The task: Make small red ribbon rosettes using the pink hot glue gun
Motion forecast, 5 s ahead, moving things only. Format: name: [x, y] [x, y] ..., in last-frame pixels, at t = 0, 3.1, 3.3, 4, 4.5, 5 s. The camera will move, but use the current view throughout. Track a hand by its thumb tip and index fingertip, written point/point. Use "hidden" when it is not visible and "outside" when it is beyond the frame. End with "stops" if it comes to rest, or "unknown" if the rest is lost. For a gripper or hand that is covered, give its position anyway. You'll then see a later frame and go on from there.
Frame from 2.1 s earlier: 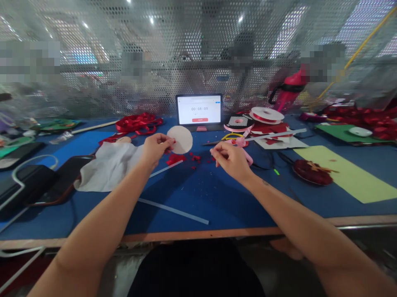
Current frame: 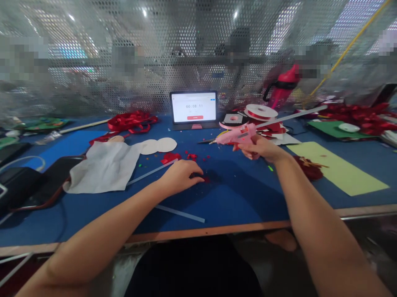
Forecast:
pink hot glue gun: [239, 136] hidden [231, 141] [228, 144] stops
left hand: [204, 180]/[204, 177] [207, 198]/[199, 194] stops

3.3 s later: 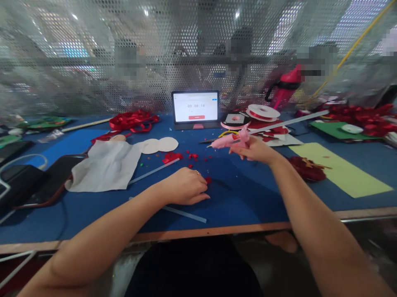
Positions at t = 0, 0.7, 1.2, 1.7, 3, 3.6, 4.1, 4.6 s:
small red ribbon piece: [208, 181] [207, 180] [209, 180] [209, 180] [207, 180] [207, 169] [208, 171] [206, 163]
left hand: [209, 197]/[200, 194] [209, 197]/[199, 195] [209, 198]/[200, 194] [208, 198]/[200, 194] [208, 197]/[199, 193] [205, 172]/[203, 168] [206, 173]/[204, 173] [205, 166]/[203, 166]
right hand: [231, 150]/[232, 153] [230, 176]/[235, 174] [217, 180]/[213, 180] [217, 180]/[214, 180] [215, 179]/[214, 183] [216, 170]/[216, 170] [215, 172]/[214, 171] [218, 160]/[216, 161]

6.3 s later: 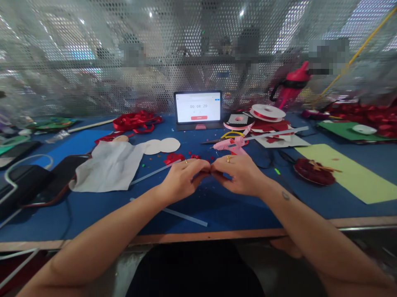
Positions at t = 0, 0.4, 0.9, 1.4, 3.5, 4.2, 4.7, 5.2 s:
small red ribbon piece: [210, 169] [209, 169] [207, 167] [201, 170] hidden hidden hidden hidden
left hand: [207, 172]/[209, 170] [205, 171]/[208, 169] [203, 170]/[206, 166] [203, 168]/[201, 172] [183, 156]/[183, 156] [200, 166]/[198, 166] [199, 170]/[200, 167] [193, 169]/[198, 169]
right hand: [216, 173]/[214, 176] [215, 171]/[212, 173] [215, 173]/[210, 174] [218, 164]/[209, 162] unknown

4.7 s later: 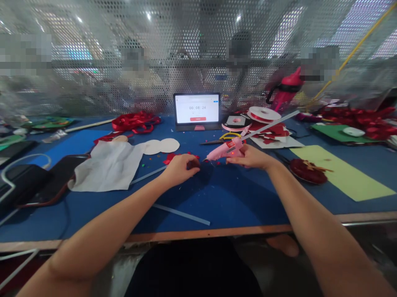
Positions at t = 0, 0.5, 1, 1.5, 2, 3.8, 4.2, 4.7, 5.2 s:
pink hot glue gun: [228, 150] [227, 151] [227, 150] [229, 147] [230, 147] [225, 160] stops
small red ribbon piece: [198, 168] [200, 170] [201, 169] [199, 170] [198, 173] [202, 177] stops
left hand: [198, 169]/[199, 167] [193, 169]/[198, 168] [196, 171]/[199, 172] [196, 171]/[197, 170] [196, 173]/[197, 174] [197, 181]/[203, 181] stops
right hand: [226, 161]/[227, 158] [226, 161]/[225, 157] [227, 161]/[225, 155] [228, 157]/[225, 152] [228, 157]/[225, 150] [225, 170]/[232, 169] [225, 171]/[236, 170] stops

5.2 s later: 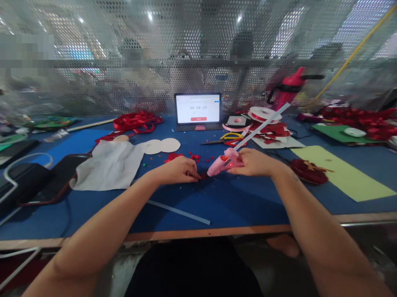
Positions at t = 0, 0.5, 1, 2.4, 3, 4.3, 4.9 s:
pink hot glue gun: [226, 161] [231, 152] [224, 147] stops
small red ribbon piece: [203, 177] [203, 177] [203, 177] [201, 176] [203, 170] [205, 161] [207, 163]
left hand: [197, 180]/[202, 181] [197, 180]/[202, 182] [197, 180]/[202, 181] [196, 180]/[199, 184] [199, 171]/[201, 171] [202, 162]/[202, 165] [204, 165]/[205, 168]
right hand: [227, 171]/[238, 170] [231, 162]/[230, 158] [222, 156]/[229, 157] [209, 176]/[209, 177] [210, 170]/[212, 171] [212, 162]/[210, 160] [211, 164]/[208, 161]

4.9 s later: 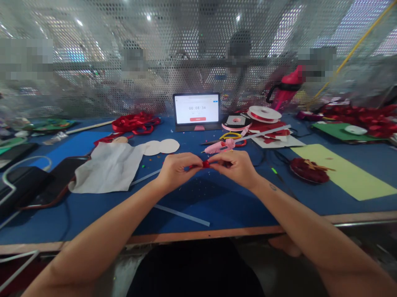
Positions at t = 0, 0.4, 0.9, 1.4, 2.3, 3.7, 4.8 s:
right hand: [211, 165]/[208, 162] [211, 164]/[208, 163] [212, 164]/[209, 164] [212, 165]/[208, 165] [209, 173]/[205, 173] [208, 166]/[206, 165] [208, 167]/[206, 168]

